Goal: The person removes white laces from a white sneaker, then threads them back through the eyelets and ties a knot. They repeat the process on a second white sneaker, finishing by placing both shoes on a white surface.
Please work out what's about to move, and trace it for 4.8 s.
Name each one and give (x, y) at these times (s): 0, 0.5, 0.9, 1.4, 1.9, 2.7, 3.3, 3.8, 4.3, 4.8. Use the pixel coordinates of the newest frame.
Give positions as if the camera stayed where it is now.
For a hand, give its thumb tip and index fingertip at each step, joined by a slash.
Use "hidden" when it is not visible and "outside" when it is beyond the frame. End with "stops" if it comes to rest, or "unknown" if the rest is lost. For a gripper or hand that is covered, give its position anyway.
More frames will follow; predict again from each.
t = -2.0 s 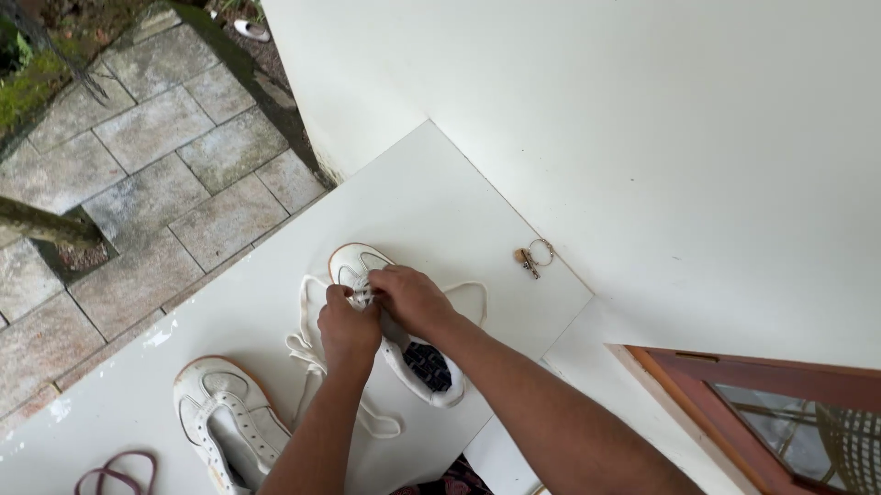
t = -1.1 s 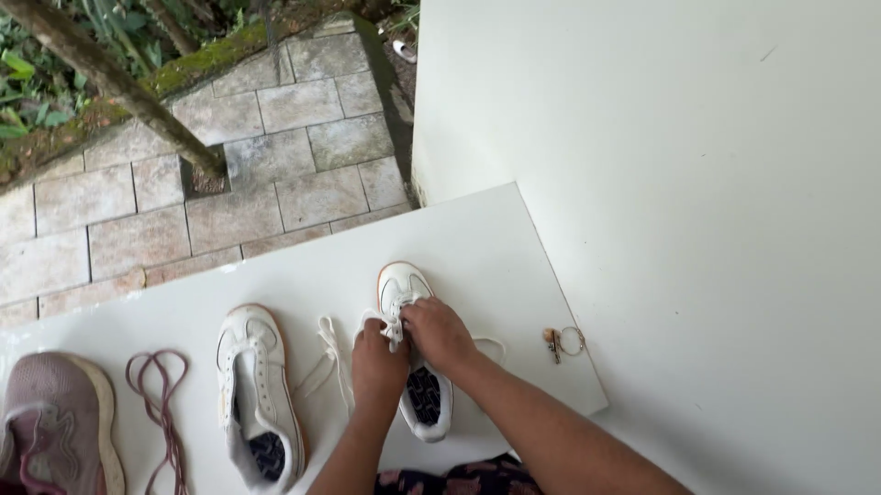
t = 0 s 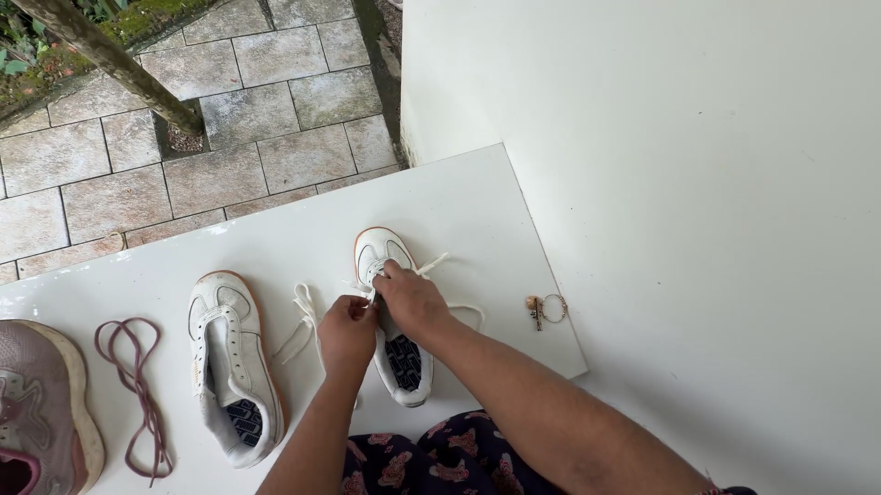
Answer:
white shoelace: (374, 286) (411, 282) (382, 273) (399, 273) (388, 274) (381, 281) (376, 284) (386, 274) (392, 271) (353, 288)
left hand: (373, 306)/(364, 307) (359, 311)/(356, 317) (377, 309)/(369, 290) (397, 306)/(398, 279) (357, 282)/(368, 284) (333, 302)/(312, 298) (344, 296)/(345, 291) (384, 287)/(375, 260) (395, 286)/(395, 285) (274, 275)/(263, 278)
right hand: (386, 295)/(382, 288) (467, 268)/(473, 270) (396, 315)/(411, 280) (401, 312)/(415, 296) (414, 293)/(421, 282) (403, 294)/(417, 270) (403, 295)/(411, 275) (403, 291)/(408, 282) (409, 292)/(410, 286) (398, 298)/(400, 284)

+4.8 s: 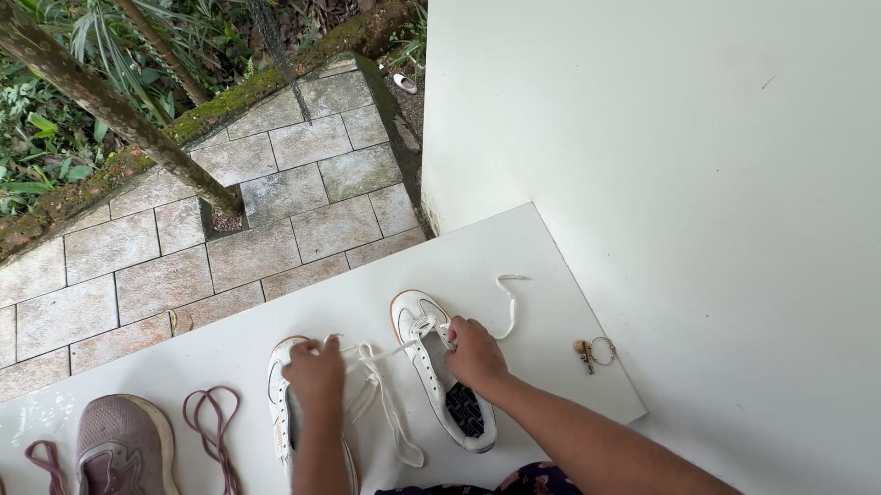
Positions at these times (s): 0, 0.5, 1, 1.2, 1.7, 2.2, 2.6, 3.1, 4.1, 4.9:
white shoelace: (406, 345) (413, 346) (415, 345) (428, 328) (428, 326) (420, 336) (437, 321) (420, 335) (434, 313) (468, 305)
left hand: (335, 336)/(324, 340) (425, 364)/(402, 341) (430, 372)/(401, 343) (426, 367)/(400, 343) (432, 371)/(409, 349) (433, 370)/(406, 352) (435, 370)/(406, 352) (435, 368)/(405, 358) (434, 368)/(405, 361) (435, 367)/(417, 342)
right hand: (452, 353)/(453, 339) (431, 349)/(424, 337) (428, 350)/(428, 342) (444, 310)/(453, 319) (433, 336)/(431, 318) (441, 339)/(445, 332) (449, 331)/(445, 313) (441, 328)/(441, 326) (431, 345)/(431, 338) (476, 295)/(495, 264)

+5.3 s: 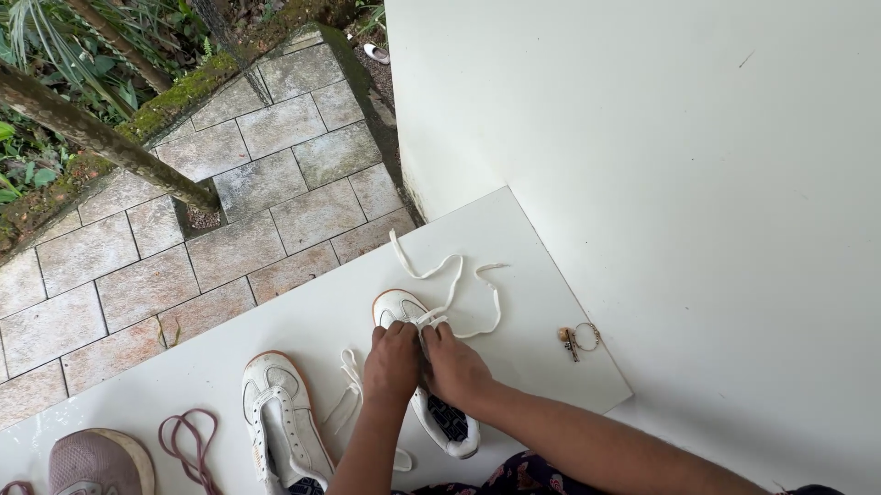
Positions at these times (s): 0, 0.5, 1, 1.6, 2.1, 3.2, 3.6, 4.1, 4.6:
white sneaker: (424, 374) (427, 377) (418, 349) (380, 319) (391, 341) (409, 382) (432, 370) (451, 408) (451, 403)
white shoelace: (443, 308) (431, 316) (425, 291) (366, 278) (368, 308) (402, 319) (347, 364) (400, 392) (416, 364)
left hand: (413, 347)/(417, 346) (390, 338)/(396, 336) (400, 319)/(400, 319) (362, 300)/(348, 316) (375, 332)/(358, 309) (390, 350)/(392, 340) (221, 370)/(246, 361) (354, 408)/(319, 393) (430, 398)/(411, 352)
right hand: (424, 370)/(429, 341) (429, 347)/(436, 336) (427, 329)/(435, 319) (381, 295)/(393, 285) (389, 313)/(399, 299) (409, 349)/(424, 345) (448, 334)/(458, 336) (452, 374)/(460, 369) (439, 358)/(432, 350)

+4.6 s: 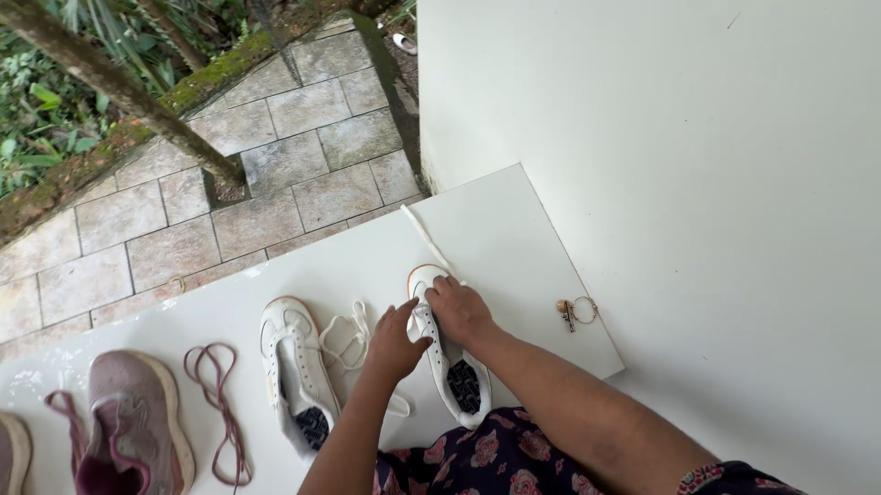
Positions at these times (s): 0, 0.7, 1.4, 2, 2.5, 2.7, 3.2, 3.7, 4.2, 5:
white sneaker: (449, 348) (445, 345) (453, 323) (454, 321) (449, 336) (448, 338) (446, 332) stops
white shoelace: (420, 311) (443, 299) (447, 287) (449, 285) (473, 279) (467, 283) (441, 285) (433, 286) (398, 301) (427, 292)
left hand: (430, 341)/(416, 300) (429, 330)/(426, 287) (421, 326)/(432, 285) (436, 329)/(431, 281) (444, 329)/(429, 283) (449, 320)/(439, 279) (428, 292)/(424, 274) (415, 289)/(418, 302) (379, 288)/(386, 293) (428, 299)/(425, 296)
right hand: (441, 307)/(435, 300) (425, 318)/(423, 321) (442, 291)/(436, 295) (443, 296)/(435, 300) (483, 274)/(470, 275) (466, 283)/(460, 287) (445, 329)/(457, 309) (450, 317)/(459, 311) (429, 289)/(436, 298) (440, 310)/(447, 293)

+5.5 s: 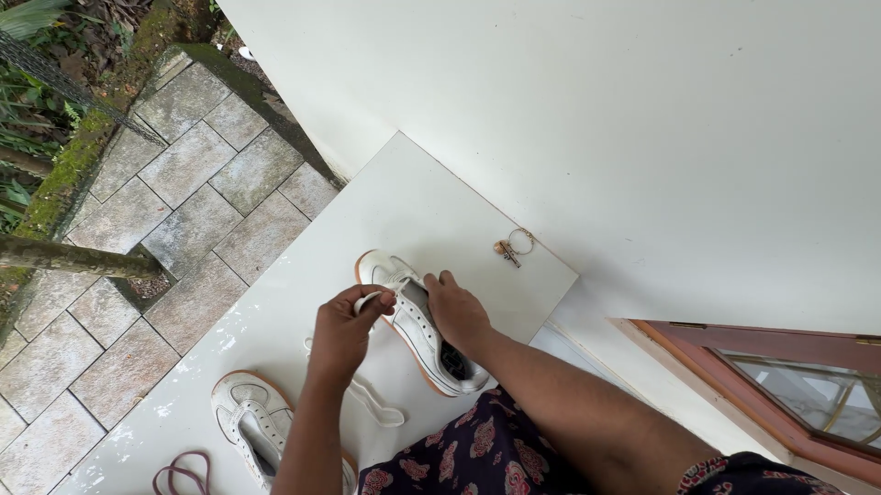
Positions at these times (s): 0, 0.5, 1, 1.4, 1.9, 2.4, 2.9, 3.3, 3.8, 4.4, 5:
white sneaker: (420, 323) (425, 314) (424, 298) (417, 273) (604, 324) outside outside outside (757, 470) (743, 444) (693, 392)
white shoelace: (374, 297) (380, 295) (356, 309) (385, 303) (626, 279) outside outside outside outside outside outside
left hand: (385, 297)/(389, 297) (377, 317)/(384, 319) (286, 292)/(296, 292) (383, 300)/(385, 293) (585, 375)/(604, 286) outside outside outside (775, 468)/(819, 315) (748, 462)/(788, 292) (715, 405)/(737, 225)
right hand: (427, 301)/(431, 288) (440, 290)/(444, 282) (447, 294)/(465, 276) (451, 286)/(467, 253) (608, 369)/(666, 321) outside outside outside unknown

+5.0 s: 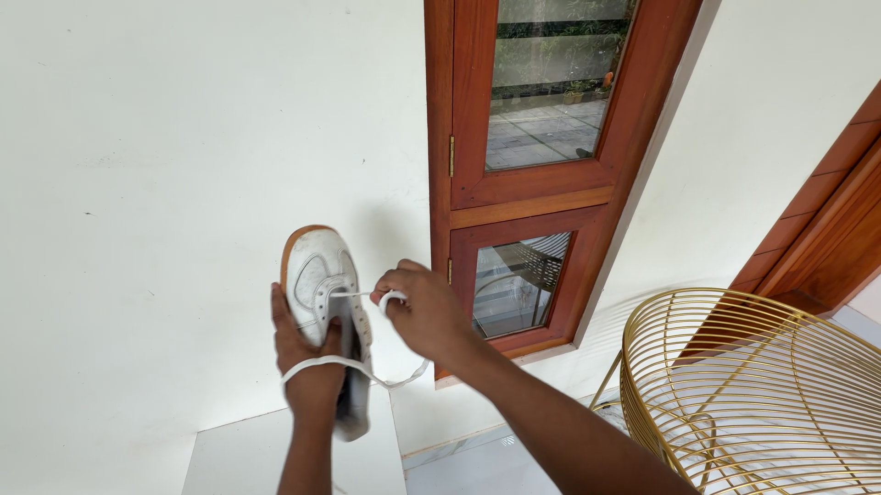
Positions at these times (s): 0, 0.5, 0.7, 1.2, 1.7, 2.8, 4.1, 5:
white sneaker: (328, 325) (342, 321) (356, 326) (308, 318) (318, 339) (285, 396) outside outside
white shoelace: (379, 375) (370, 383) (369, 390) (370, 374) (342, 407) (372, 293) (352, 426) (334, 413)
left hand: (339, 323)/(273, 281) (353, 330)/(294, 283) (374, 330)/(305, 285) (318, 321)/(255, 293) (328, 334)/(264, 317) (286, 389)/(229, 414) outside (297, 379)/(317, 369)
right hand: (390, 307)/(380, 304) (381, 323)/(365, 300) (378, 329)/(362, 304) (416, 326)/(406, 314) (347, 408)/(340, 373) (413, 275)/(405, 274) (391, 414)/(374, 406) (341, 384)/(315, 375)

